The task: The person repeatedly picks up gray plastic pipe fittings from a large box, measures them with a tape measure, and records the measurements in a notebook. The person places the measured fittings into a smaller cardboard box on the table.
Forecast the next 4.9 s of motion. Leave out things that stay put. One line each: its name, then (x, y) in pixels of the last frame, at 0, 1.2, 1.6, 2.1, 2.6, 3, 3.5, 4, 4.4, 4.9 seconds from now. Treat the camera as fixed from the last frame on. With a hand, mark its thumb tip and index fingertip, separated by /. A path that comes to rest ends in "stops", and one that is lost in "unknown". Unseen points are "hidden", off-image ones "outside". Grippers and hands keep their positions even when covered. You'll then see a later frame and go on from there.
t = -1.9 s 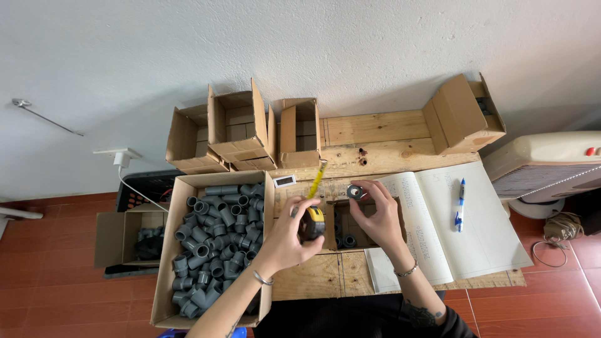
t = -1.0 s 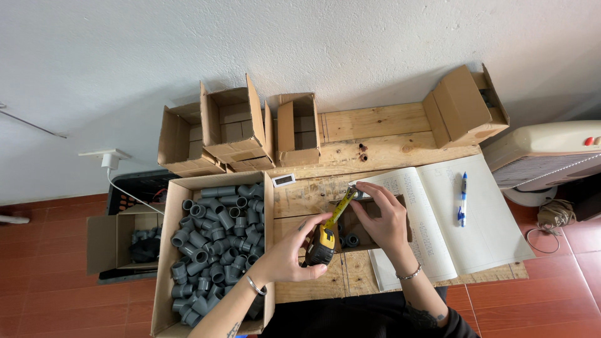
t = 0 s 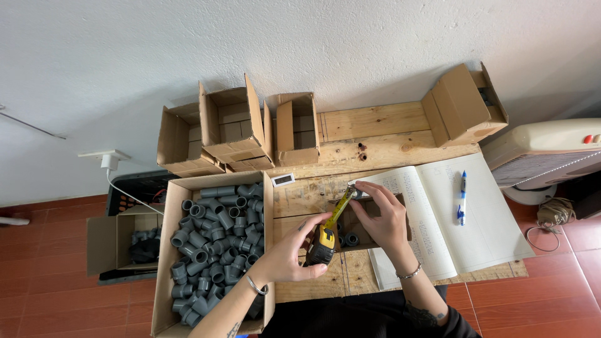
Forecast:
left hand: (325, 266)/(332, 215) (335, 271)/(334, 214) stops
right hand: (352, 199)/(356, 187) (353, 201)/(351, 184) (353, 201)/(352, 184) (353, 201)/(353, 185) (368, 191)/(360, 189) (367, 192)/(357, 191) (367, 192)/(356, 191) (367, 191)/(357, 191) (361, 199)/(365, 190) (354, 205)/(361, 189)

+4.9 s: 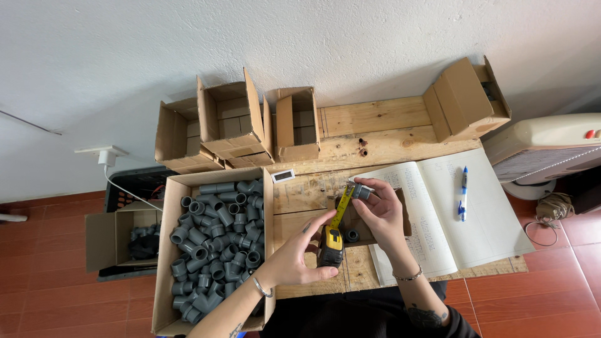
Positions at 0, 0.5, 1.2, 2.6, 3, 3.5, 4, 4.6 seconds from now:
yellow and black tape measure: (331, 247) (330, 247) (330, 247) (331, 248) (332, 247) (332, 248) (331, 248) (311, 227)
left hand: (337, 271)/(337, 212) (337, 269)/(337, 212) (337, 269)/(338, 211) (338, 270)/(339, 212) (337, 271)/(338, 213) (337, 270)/(338, 211) (337, 270)/(338, 212) (320, 241)/(314, 204)

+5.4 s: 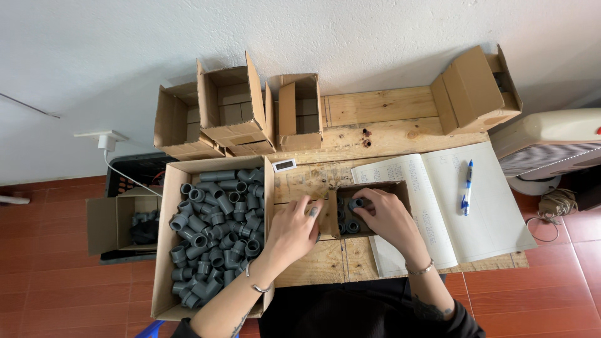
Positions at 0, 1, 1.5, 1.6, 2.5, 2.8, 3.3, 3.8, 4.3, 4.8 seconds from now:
gray plastic pipe fitting: (357, 203) (352, 215) stops
blue and white pen: (468, 187) (468, 187) (472, 187) (474, 190) (483, 167) (480, 167) (485, 178) (475, 189) stops
left hand: (313, 223)/(320, 204) (337, 240)/(338, 219) (342, 242)/(342, 215) (341, 243)/(342, 215) (341, 242)/(342, 215) (341, 242)/(342, 214) (341, 243)/(342, 215) (342, 245)/(343, 216) (333, 237)/(334, 209) (249, 202)/(250, 188)
right hand: (357, 210)/(353, 200) (364, 201)/(359, 199) (467, 178)/(475, 162) (473, 178)/(472, 161) (462, 160)/(458, 164) (459, 161)/(456, 165) (472, 167)/(471, 161) (483, 185)/(469, 169) (485, 185)/(472, 172) (455, 171)/(443, 163)

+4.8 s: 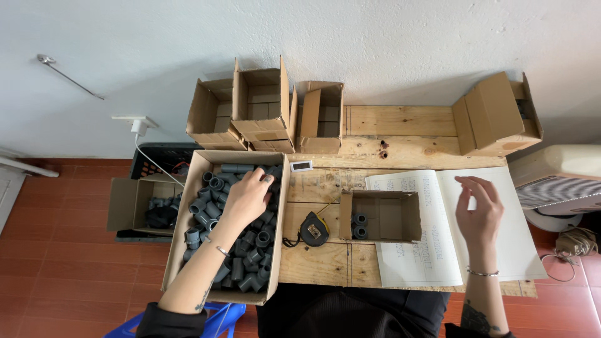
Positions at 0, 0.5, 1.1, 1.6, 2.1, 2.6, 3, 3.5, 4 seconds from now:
yellow and black tape measure: (314, 231) (314, 231) (314, 231) (322, 228) (324, 214) (343, 229) stops
gray plastic pipe fitting: hidden hidden (326, 189) (374, 188) stops
left hand: (265, 194)/(267, 182) (269, 193)/(271, 186) (319, 197)/(327, 184) (329, 246)/(322, 214) (325, 230)/(321, 196) (344, 255)/(351, 209) (340, 246)/(350, 208) stops
right hand: (469, 188)/(458, 178) (402, 186)/(393, 181) (354, 200)/(348, 181) (366, 198)/(374, 179) (370, 195)/(374, 177) (373, 193)/(383, 176) (372, 191)/(381, 180) stops

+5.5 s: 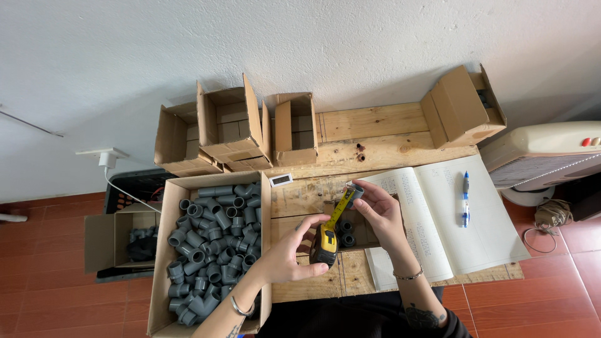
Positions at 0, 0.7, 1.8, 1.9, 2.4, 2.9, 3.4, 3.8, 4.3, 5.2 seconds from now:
right hand: (356, 201)/(352, 182) (356, 201)/(353, 183) (358, 200)/(356, 180) (363, 198)/(359, 181) (371, 193)/(356, 186) (369, 195)/(356, 187) (370, 195)/(358, 187) (370, 196)/(358, 187) (359, 200)/(366, 186) (357, 204)/(366, 189)

